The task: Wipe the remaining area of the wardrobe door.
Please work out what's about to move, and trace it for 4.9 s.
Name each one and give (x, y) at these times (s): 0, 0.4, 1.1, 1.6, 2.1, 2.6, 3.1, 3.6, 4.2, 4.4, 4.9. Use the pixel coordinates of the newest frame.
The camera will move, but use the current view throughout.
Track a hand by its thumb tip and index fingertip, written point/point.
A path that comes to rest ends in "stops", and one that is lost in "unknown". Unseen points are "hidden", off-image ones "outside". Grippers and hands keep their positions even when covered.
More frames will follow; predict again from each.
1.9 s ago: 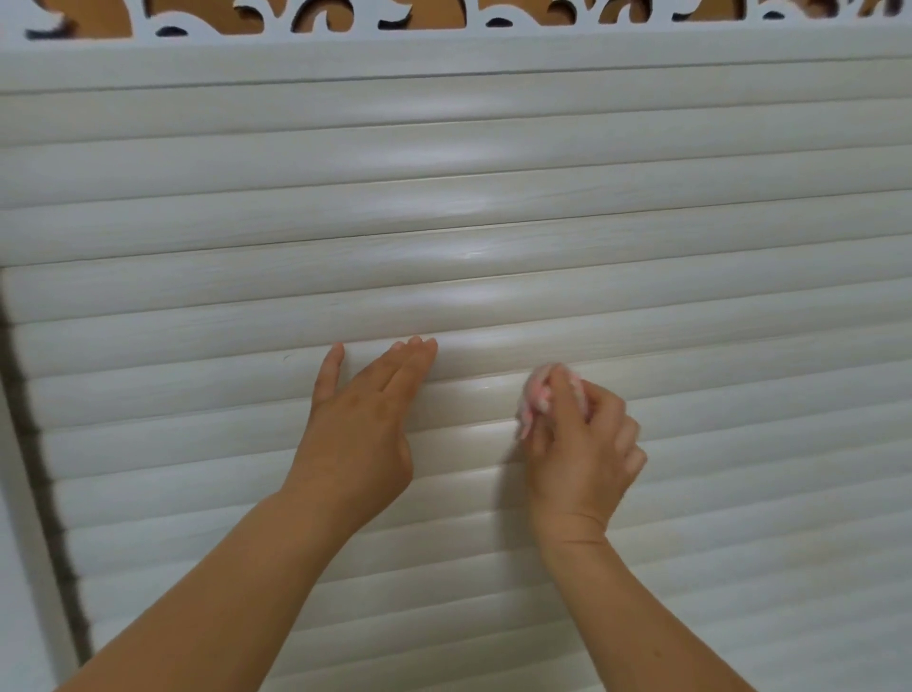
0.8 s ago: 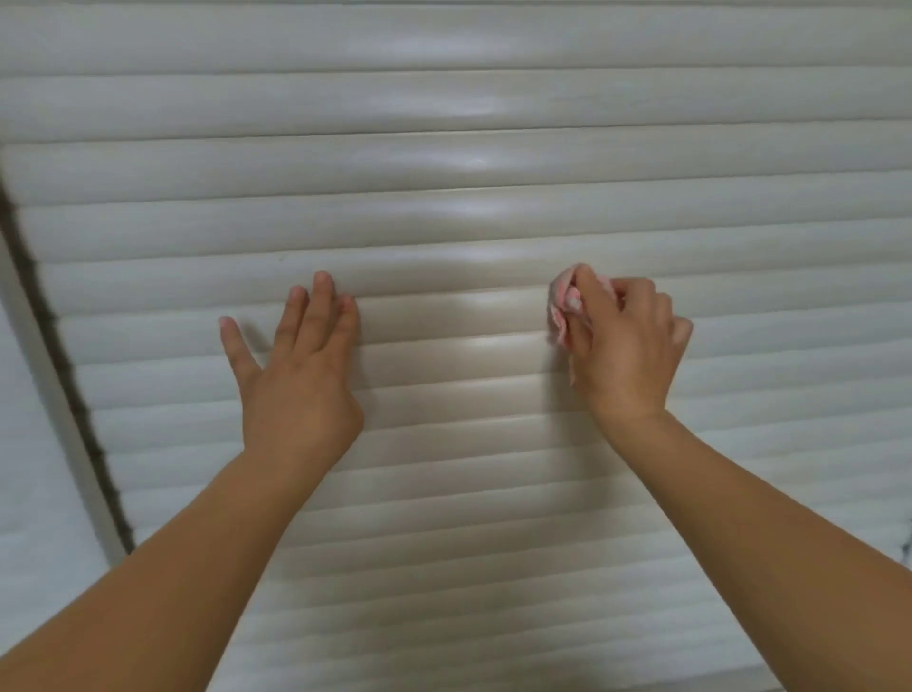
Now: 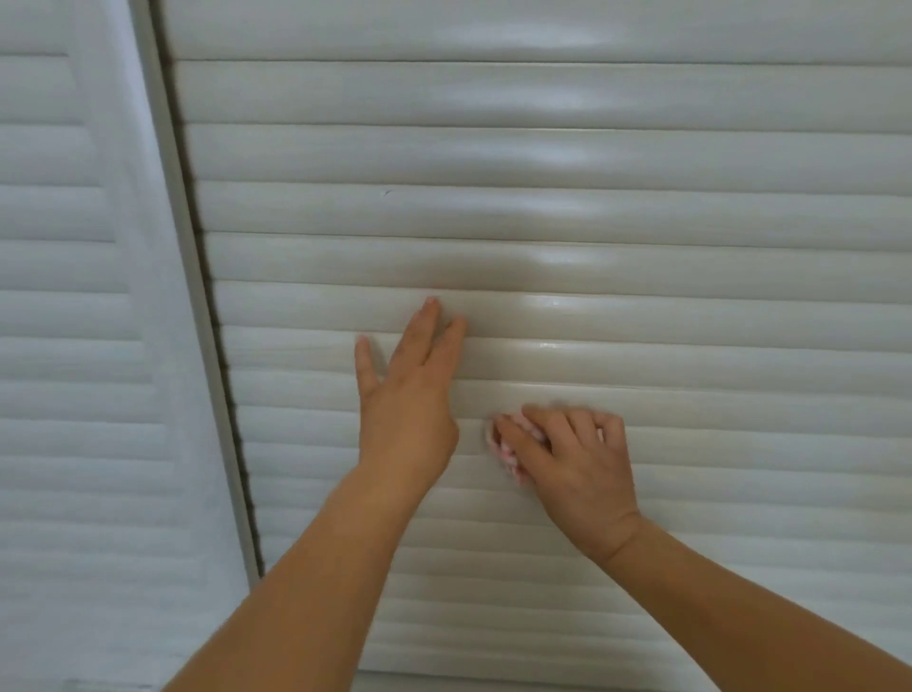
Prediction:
pink and white cloth: (513, 444) (541, 401) (390, 377) (522, 416) (468, 463) (504, 457) (704, 459) (569, 415) (595, 409) (637, 390) (680, 395)
left hand: (413, 398)/(449, 296) (390, 510)/(382, 412) (448, 575)/(447, 467) (395, 532)/(393, 442) (381, 545)/(375, 453) (468, 520)/(464, 425) (505, 528)/(516, 429) (492, 527)/(510, 436) (499, 530)/(513, 434) stops
right hand: (525, 437)/(505, 411) (547, 417)/(546, 395) (394, 389)/(381, 359) (540, 432)/(504, 409) (487, 464)/(462, 449) (497, 455)/(490, 429) (714, 440)/(715, 420) (573, 437)/(562, 399) (587, 434)/(583, 389) (639, 421)/(629, 379) (665, 420)/(674, 369)

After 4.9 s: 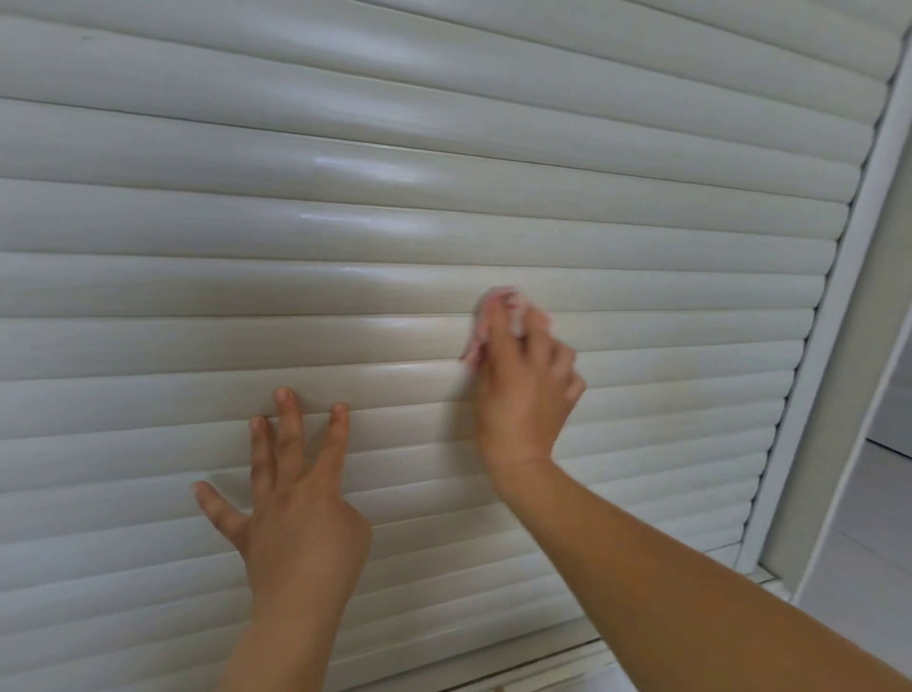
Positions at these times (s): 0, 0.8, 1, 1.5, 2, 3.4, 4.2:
pink and white cloth: (503, 324) (514, 383) (397, 426) (565, 412) (447, 428) (230, 516) (278, 447)
left hand: (319, 504)/(327, 386) (286, 523)/(304, 398) (330, 520)/(357, 409) (220, 559)/(220, 434) (170, 591)/(136, 453) (154, 608)/(144, 489) (186, 592)/(165, 479)
right hand: (492, 351)/(496, 299) (494, 410)/(511, 366) (384, 454)/(370, 420) (557, 434)/(568, 392) (439, 460)/(445, 415) (247, 496)/(229, 459) (282, 438)/(274, 418)

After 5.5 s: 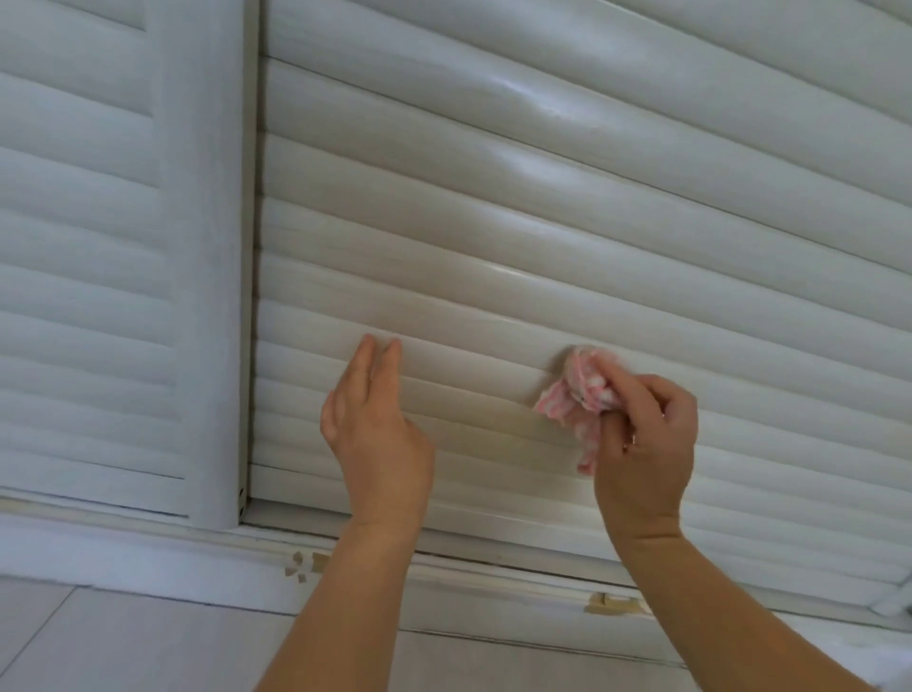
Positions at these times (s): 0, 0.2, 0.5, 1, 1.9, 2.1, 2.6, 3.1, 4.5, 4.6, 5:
pink and white cloth: (581, 395) (554, 377) (490, 385) (480, 405) (440, 398) (525, 428) (647, 469) (470, 454) (409, 473) (412, 473) (549, 528)
left hand: (381, 430)/(389, 340) (373, 442)/(383, 350) (364, 461)/(380, 378) (377, 469)/(393, 372) (366, 461)/(374, 362) (359, 467)/(374, 366) (368, 474)/(384, 372) (367, 465)/(385, 370) (377, 457)/(379, 363) (376, 458)/(381, 364) (344, 466)/(381, 369)
right hand: (618, 402)/(602, 360) (575, 382)/(563, 346) (480, 416)/(457, 384) (498, 432)/(469, 418) (451, 431)/(422, 411) (551, 461)/(507, 432) (650, 474)/(658, 438) (474, 460)/(470, 427) (398, 478)/(408, 465) (403, 474)/(419, 466) (554, 519)/(556, 521)

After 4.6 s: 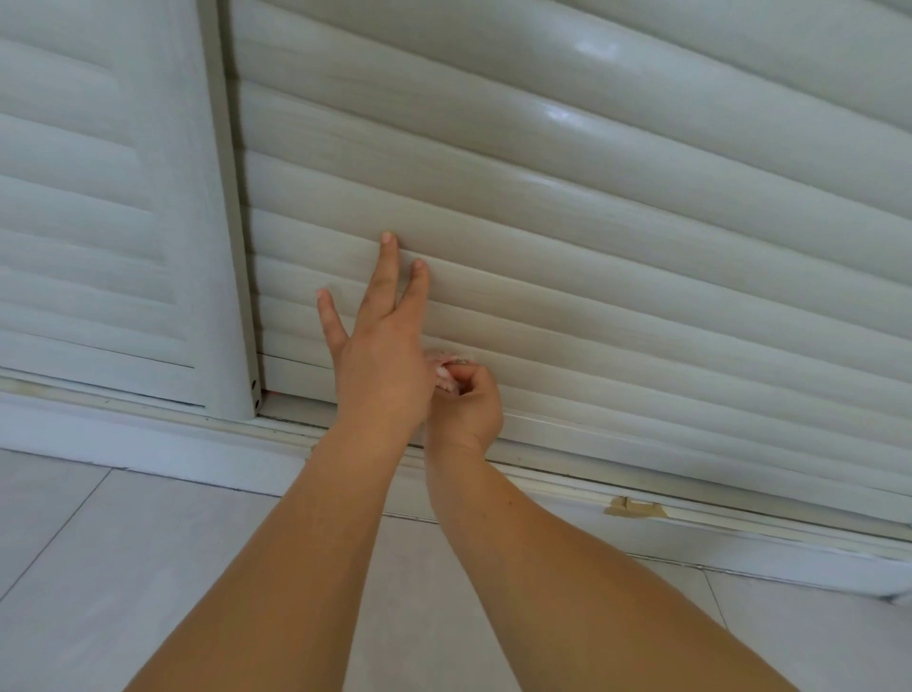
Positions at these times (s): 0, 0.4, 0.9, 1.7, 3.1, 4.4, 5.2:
pink and white cloth: (446, 372) (590, 433) (559, 416) (574, 383) (653, 364) (736, 386) outside
left hand: (409, 352)/(414, 248) (375, 359)/(414, 253) (363, 387)/(394, 271) (371, 401)/(387, 292) (384, 393)/(391, 289) (607, 387)/(681, 275) (905, 357)/outside
right hand: (437, 373)/(454, 365) (594, 425)/(598, 425) (563, 389)/(603, 395) (569, 378)/(585, 370) (646, 360)/(668, 347) (721, 387)/(719, 372) outside

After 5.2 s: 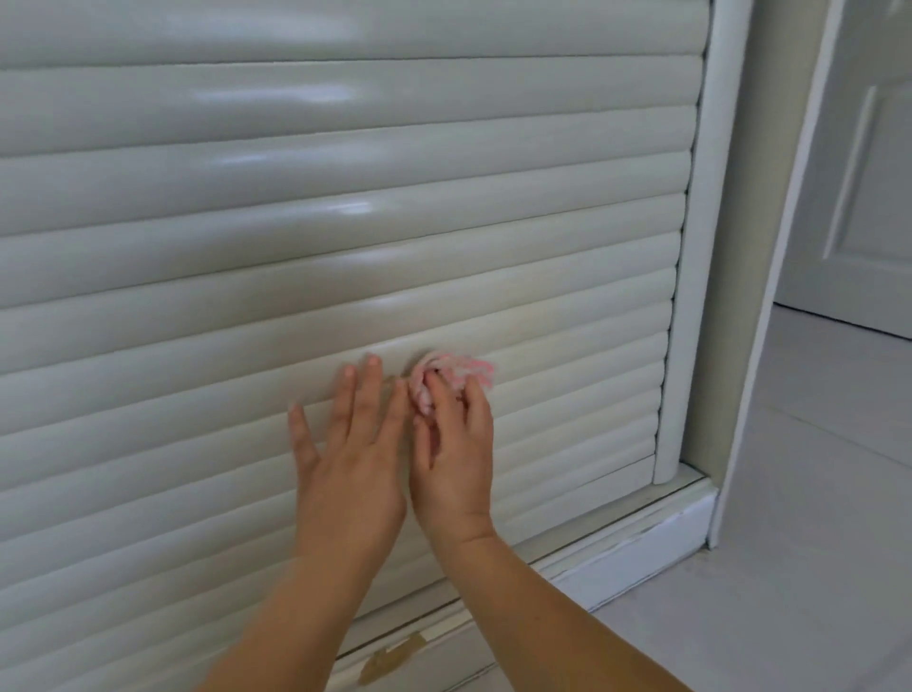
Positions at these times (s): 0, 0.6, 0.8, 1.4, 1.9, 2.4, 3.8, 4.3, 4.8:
pink and white cloth: (447, 380) (502, 354) (535, 345) (547, 332) (480, 336) (526, 304) (577, 275) (516, 246) (608, 240)
left hand: (374, 450)/(392, 387) (381, 437)/(388, 391) (372, 440)/(388, 374) (367, 468)/(375, 398) (364, 458)/(374, 396) (364, 467)/(372, 400) (381, 447)/(391, 385) (410, 380)/(425, 313) (403, 390)/(415, 321)
right hand: (418, 404)/(421, 367) (494, 384)/(500, 330) (522, 366)/(535, 320) (529, 345)/(545, 303) (476, 367)/(461, 315) (503, 317)/(524, 276) (558, 286)/(573, 242) (505, 277)/(495, 223) (594, 252)/(605, 209)

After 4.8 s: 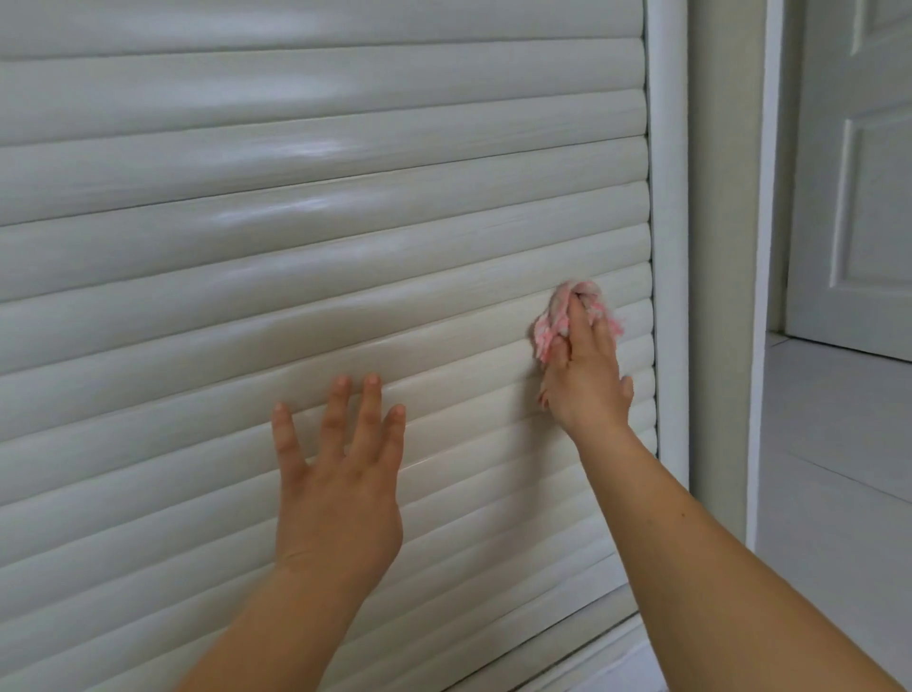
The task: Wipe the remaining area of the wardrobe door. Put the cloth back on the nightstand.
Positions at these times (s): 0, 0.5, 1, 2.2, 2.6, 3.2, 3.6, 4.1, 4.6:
pink and white cloth: (574, 320) (497, 424) (532, 454) (418, 493) (134, 446) hidden hidden hidden hidden
left hand: (363, 501)/(375, 422) (363, 508)/(377, 426) (357, 539)/(369, 482) (345, 494)/(348, 437) (93, 422)/(129, 401) unknown
right hand: (561, 333)/(568, 288) (494, 471)/(485, 415) (547, 450)/(554, 408) (433, 477)/(418, 454) (130, 429)/(150, 407) unknown

